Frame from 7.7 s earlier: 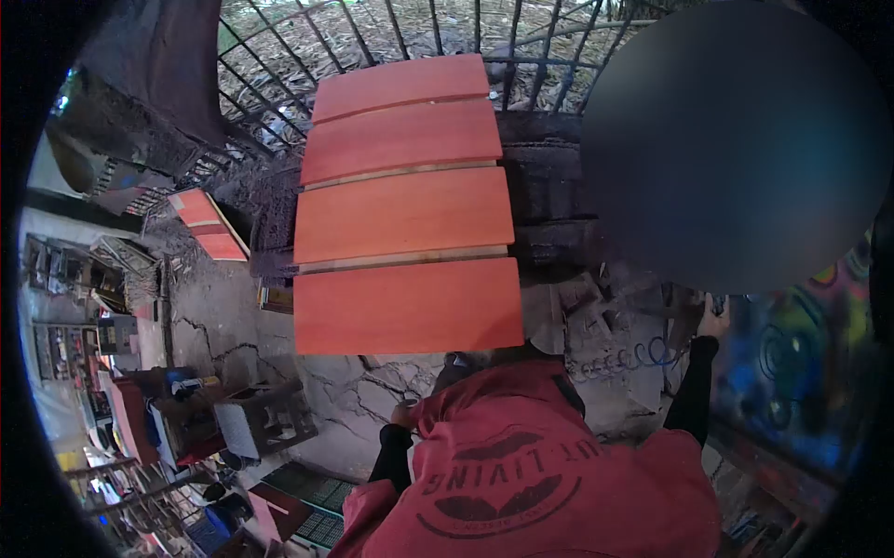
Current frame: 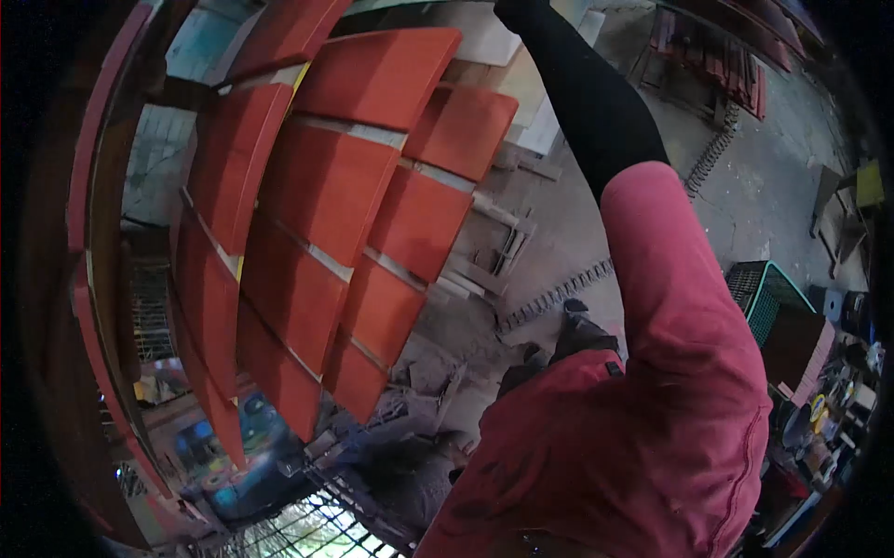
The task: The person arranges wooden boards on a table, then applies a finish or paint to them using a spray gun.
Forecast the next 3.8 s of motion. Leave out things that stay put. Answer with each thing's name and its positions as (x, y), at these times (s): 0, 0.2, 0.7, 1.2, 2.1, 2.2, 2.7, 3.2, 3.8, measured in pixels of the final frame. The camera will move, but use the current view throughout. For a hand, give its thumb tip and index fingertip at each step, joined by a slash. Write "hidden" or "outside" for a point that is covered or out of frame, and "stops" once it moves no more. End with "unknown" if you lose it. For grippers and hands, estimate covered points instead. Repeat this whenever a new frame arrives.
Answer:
pale plywood sheet: hidden outside (670, 38) (650, 334) outside outside outside stops
left hand: (425, 451)/(455, 441) (435, 410)/(463, 406) (445, 391)/(457, 392) (478, 370)/(475, 370) (565, 436)/(563, 420) (571, 465)/(573, 449) (540, 501)/(544, 489) outside outside
right hand: outside outside (692, 146)/(678, 150) (637, 385)/(628, 392) outside outside (410, 545)/(408, 543) (410, 547)/(413, 545) (409, 550)/(414, 549)

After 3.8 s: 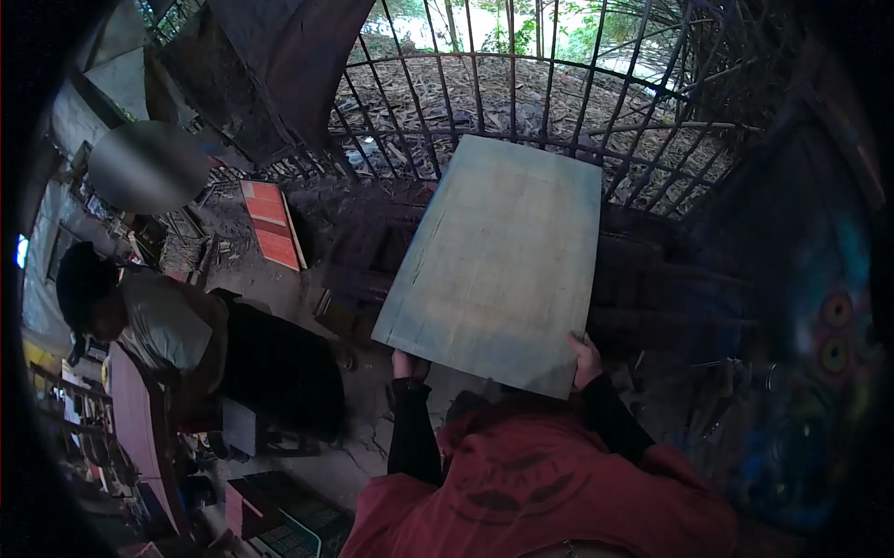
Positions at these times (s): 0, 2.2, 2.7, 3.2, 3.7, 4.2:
pale plywood sheet: (500, 262) (423, 352) (468, 280) (487, 276) (484, 293) (468, 304)
left hand: (397, 336)/(411, 325) (429, 471)/(441, 472) (453, 504)/(447, 498) (401, 437)/(402, 436) (469, 470)/(470, 471) (506, 480)/(511, 482)
right hand: (572, 334)/(565, 325) (423, 270)/(432, 266) (567, 268)/(579, 250) (578, 352)/(574, 338) (585, 271)/(587, 256) (503, 280)/(491, 245)

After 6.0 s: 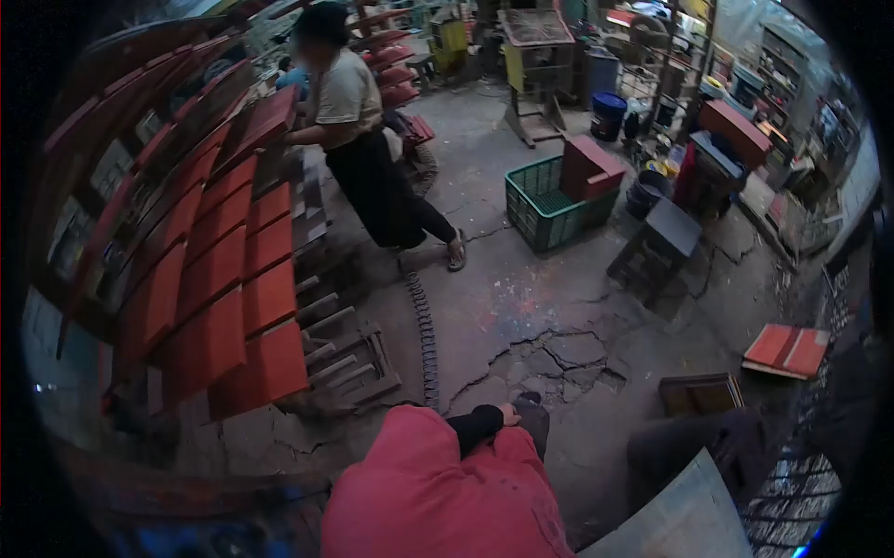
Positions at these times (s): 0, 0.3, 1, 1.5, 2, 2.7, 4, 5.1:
single red wooden board: (602, 183) (602, 183) (602, 183) (602, 183) (602, 183) (602, 183) (590, 146) (611, 192)
small stack of red wooden boards: hidden hidden (576, 148) (576, 148) (576, 148) (576, 148) (571, 127) (578, 111)
left hand: (518, 415)/(509, 417) (494, 410)/(486, 412) (561, 239)/(558, 248) (567, 211)/(562, 219) (579, 174)/(576, 181) (594, 173)/(590, 178) (601, 146)/(592, 145) (623, 186)/(623, 202)
right hand: outside/(670, 556) (715, 523)/(729, 528) (695, 298)/(697, 299) (677, 221)/(675, 224) (644, 159)/(644, 162) (583, 138)/(579, 137) (579, 118)/(575, 118) (584, 102)/(568, 96)

